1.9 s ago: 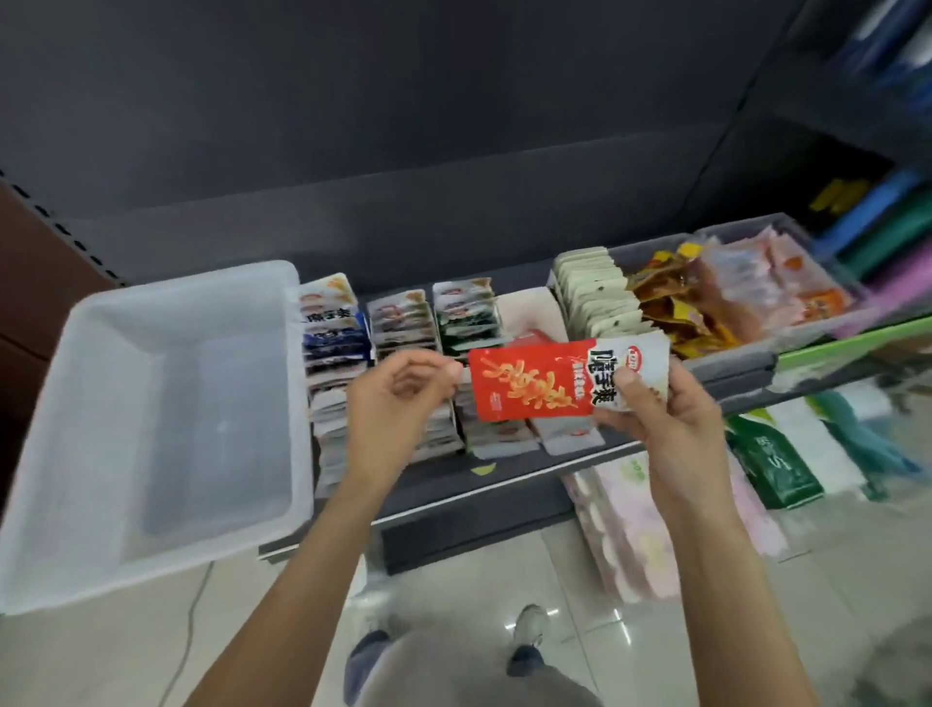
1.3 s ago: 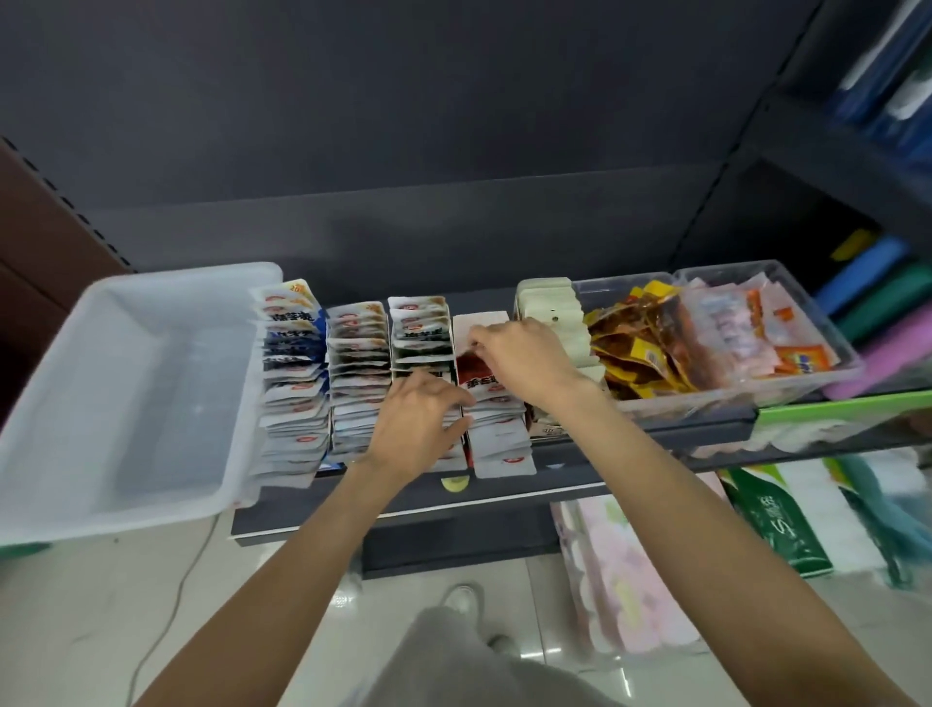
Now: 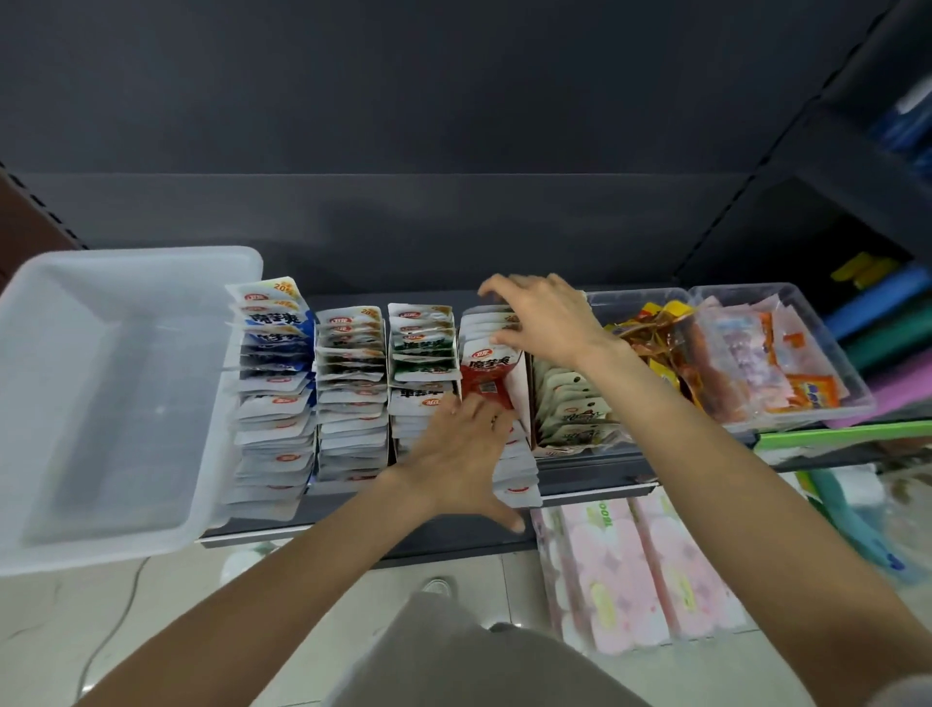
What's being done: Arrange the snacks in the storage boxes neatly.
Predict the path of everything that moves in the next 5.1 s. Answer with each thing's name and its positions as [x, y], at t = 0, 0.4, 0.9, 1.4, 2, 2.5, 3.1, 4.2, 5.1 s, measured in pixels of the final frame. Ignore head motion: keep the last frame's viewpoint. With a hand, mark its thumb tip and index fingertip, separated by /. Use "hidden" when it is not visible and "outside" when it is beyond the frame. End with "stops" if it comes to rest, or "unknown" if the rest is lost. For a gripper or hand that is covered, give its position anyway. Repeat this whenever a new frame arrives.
bunch of red and white snack packets: [489, 367] [497, 366] [505, 377] [498, 369] [502, 381] [501, 381] [511, 365] [499, 385] [505, 357]
left hand: [525, 515]/[510, 409] [515, 433]/[513, 398] [478, 387]/[486, 357] [476, 356]/[460, 326] [482, 384]/[470, 346] [477, 392]/[467, 350] [506, 381]/[474, 330] [444, 419]/[445, 394] [519, 394]/[470, 345]
right hand: [488, 333]/[483, 290] [495, 333]/[487, 297] [508, 331]/[481, 290] [502, 349]/[483, 295] [491, 319]/[476, 309] [481, 331]/[489, 326] [530, 292]/[506, 268] [492, 389]/[479, 359] [486, 318]/[502, 308]

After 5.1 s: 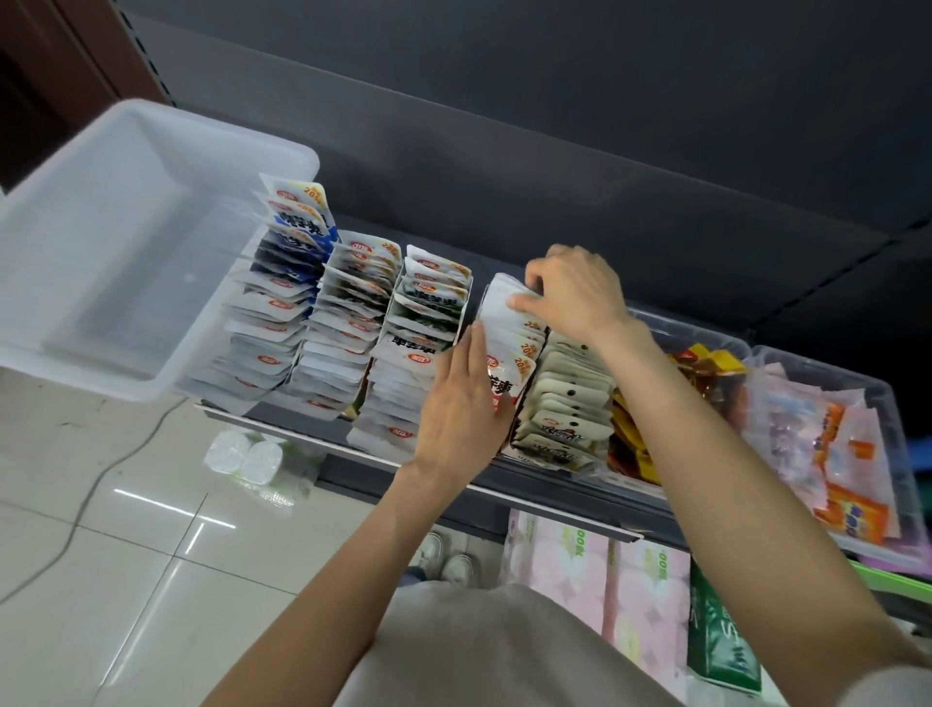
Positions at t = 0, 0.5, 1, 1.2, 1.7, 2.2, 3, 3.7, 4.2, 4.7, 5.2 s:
bunch of red and white snack packets: [507, 343] [496, 345] [505, 317] [505, 314] [511, 316] [486, 354] [486, 352] [500, 341] [505, 338] [508, 334] [520, 337]
left hand: [507, 385]/[474, 316] [476, 415]/[486, 343] [475, 391]/[499, 319] [492, 380]/[500, 311] [504, 366]/[497, 302] [474, 400]/[470, 355] [488, 395]/[473, 347] [499, 398]/[485, 351] [512, 400]/[495, 347] [510, 392]/[496, 342] [511, 357]/[508, 292]
right hand: [505, 295]/[527, 291] [527, 298]/[517, 269] [530, 275]/[518, 274] [534, 274]/[526, 263] [526, 286]/[514, 271] [494, 335]/[505, 329] [500, 327]/[489, 321] [529, 290]/[520, 278] [532, 290]/[512, 275] [533, 292]/[512, 262] [542, 321]/[529, 313]

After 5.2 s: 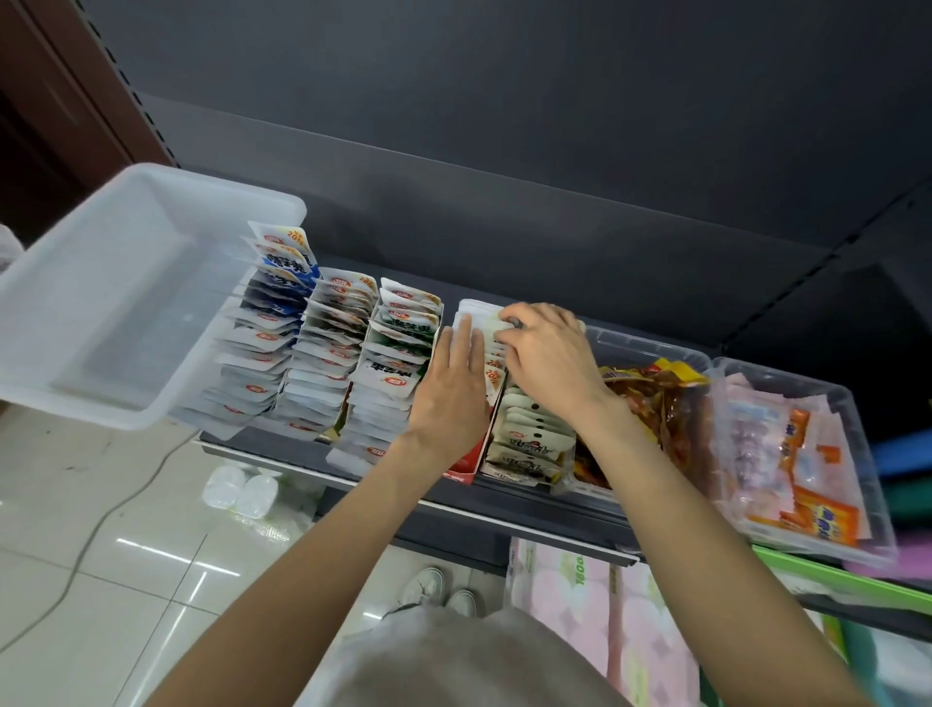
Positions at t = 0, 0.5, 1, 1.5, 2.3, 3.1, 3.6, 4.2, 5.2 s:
bunch of red and white snack packets: [489, 357] [429, 374] stops
left hand: [480, 376]/[474, 316] [346, 336]/[342, 312] [384, 365]/[394, 329] [391, 321]/[385, 297] [376, 379]/[381, 372] [379, 353]/[385, 341] [384, 347]/[389, 334] [384, 349]/[388, 334] [387, 364]/[408, 316]
right hand: [508, 341]/[497, 334] [407, 367]/[417, 278] [419, 320]/[416, 292] [396, 297]/[409, 296] [397, 334]/[401, 282] [372, 442]/[371, 394] [384, 424]/[373, 383] [400, 421]/[391, 401] [395, 357]/[378, 331]

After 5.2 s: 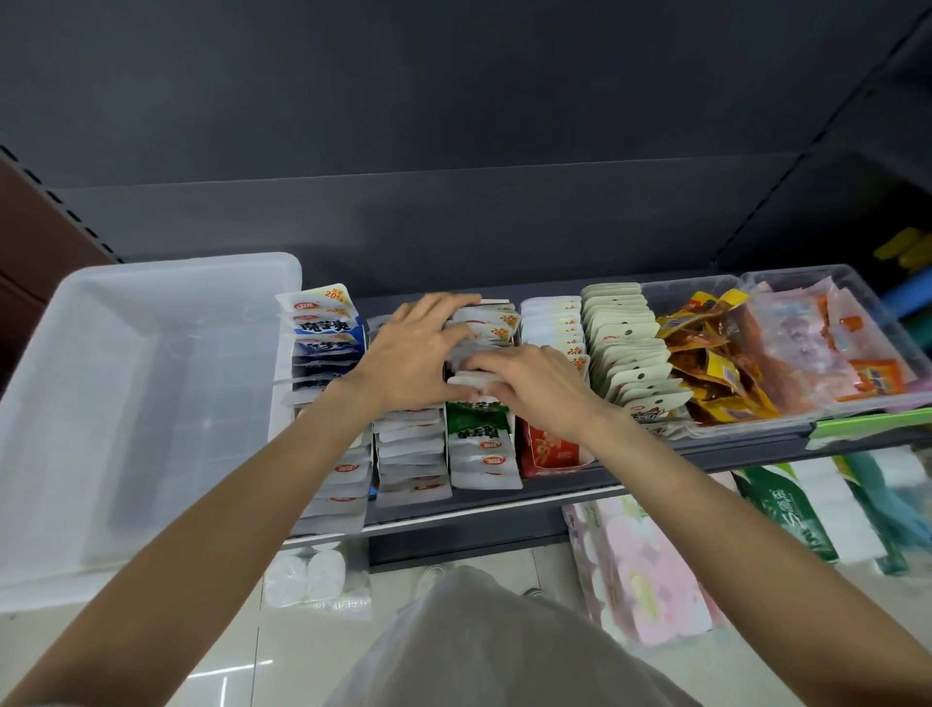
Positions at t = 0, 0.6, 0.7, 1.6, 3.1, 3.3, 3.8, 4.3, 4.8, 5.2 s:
bunch of green and white snack packets: [482, 394] [482, 383] [481, 384] [487, 376] [490, 365] [492, 363] [494, 376] [493, 370] stops
left hand: [480, 391]/[473, 335] [476, 382]/[470, 333] [477, 382]/[471, 333] [471, 362]/[476, 321] [479, 375]/[451, 339] [483, 372]/[455, 333] [490, 372]/[448, 332] [502, 380]/[464, 339] [505, 380]/[455, 333] [505, 367]/[449, 320]
right hand: [488, 380]/[460, 361] [498, 457]/[479, 428] [500, 450]/[478, 424] [505, 416]/[509, 384] [499, 406]/[516, 346] [498, 392]/[523, 333] [525, 351]/[511, 319] [483, 320]/[471, 278] [465, 320]/[475, 331] [528, 278]/[506, 255]

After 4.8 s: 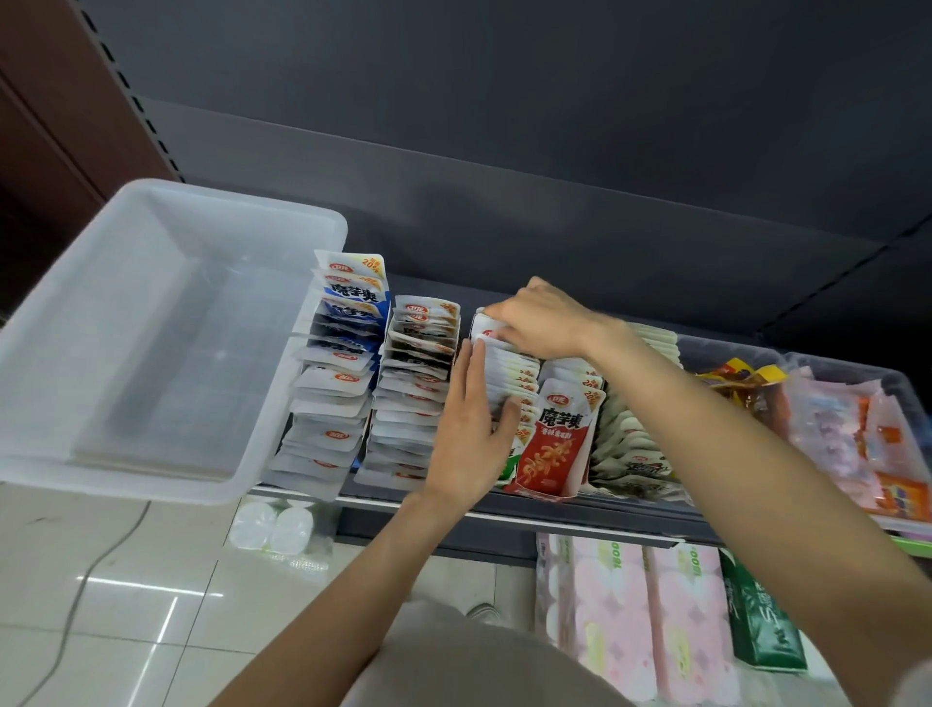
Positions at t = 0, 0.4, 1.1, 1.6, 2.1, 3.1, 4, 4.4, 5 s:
left hand: [513, 393]/[477, 333] [517, 380]/[475, 318] [501, 321]/[491, 289] [501, 323]/[483, 294] [497, 341]/[475, 308] [495, 397]/[467, 369] [489, 376]/[465, 347] [494, 354]/[473, 327] [504, 357]/[483, 313]
right hand: [491, 323]/[498, 337] [565, 299]/[549, 269] [511, 330]/[527, 298] [546, 371]/[556, 322] [509, 377]/[537, 322] [524, 455]/[537, 400] [513, 422]/[532, 365] [509, 386]/[530, 334] [517, 385]/[537, 327]

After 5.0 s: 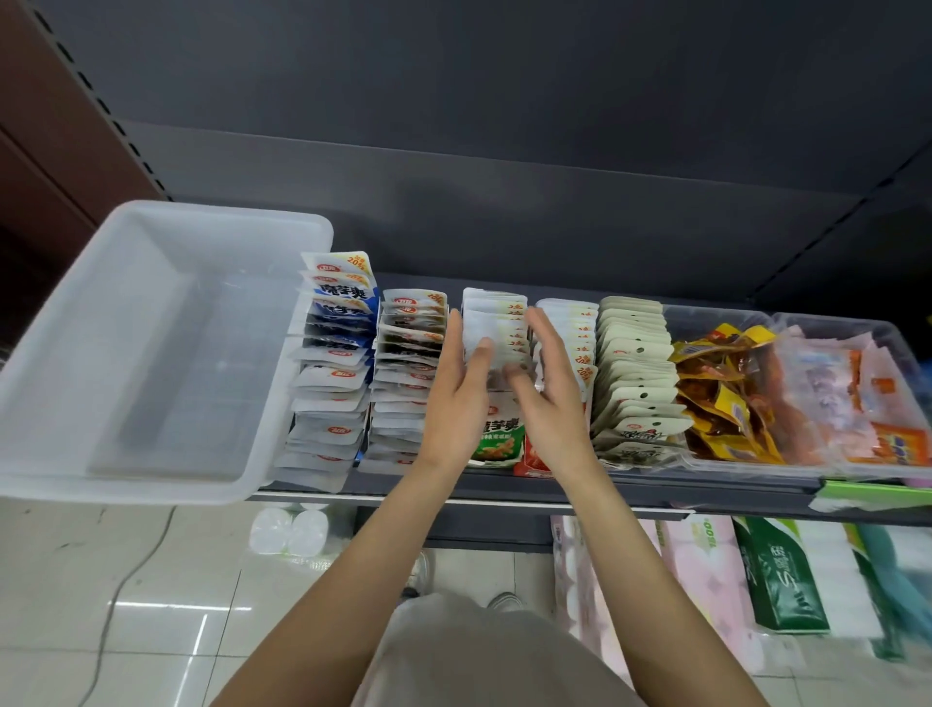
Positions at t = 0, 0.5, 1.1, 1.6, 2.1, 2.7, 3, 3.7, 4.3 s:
bunch of green and white snack packets: [497, 367] [486, 389] stops
left hand: [490, 339]/[468, 299] [385, 374]/[378, 331] [387, 324]/[397, 321] [395, 409]/[403, 362] [409, 361]/[412, 341] [383, 418]/[394, 401] [384, 387]/[397, 381] [374, 425]/[379, 418] [383, 388]/[385, 391]
right hand: [507, 366]/[521, 307] [412, 324]/[397, 273] [401, 317]/[405, 301] [412, 323]/[406, 294] [412, 347]/[399, 290] [405, 347]/[401, 294] [406, 361]/[401, 288] [404, 378]/[404, 296] [401, 402]/[396, 290]

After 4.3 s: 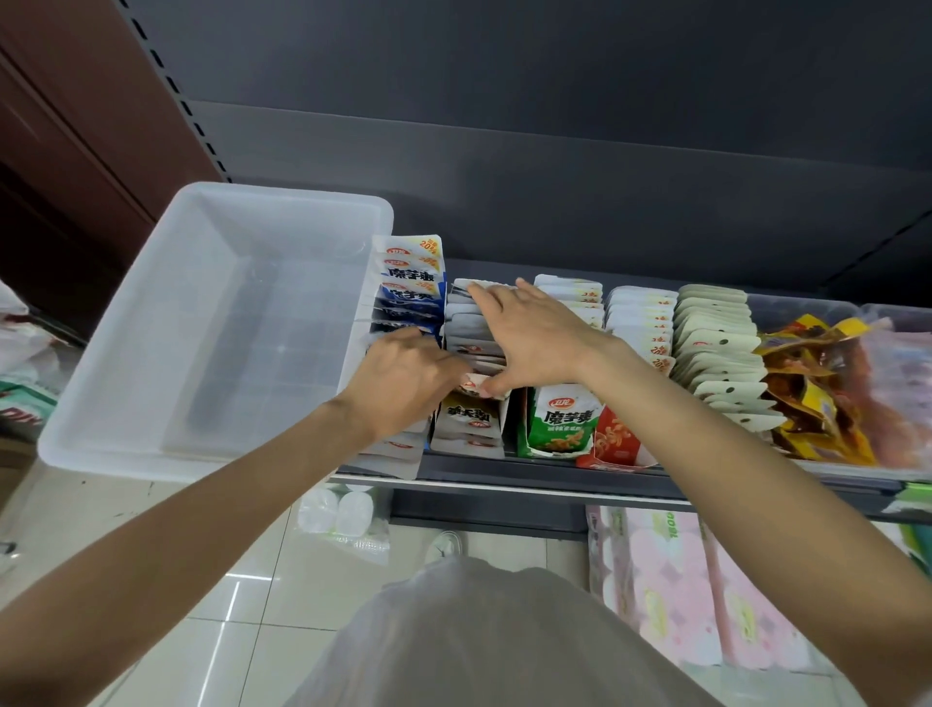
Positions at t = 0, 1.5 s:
left hand: [452, 375]/[455, 379] [463, 407]/[450, 362]
right hand: [472, 390]/[467, 275] [483, 438]/[496, 367]

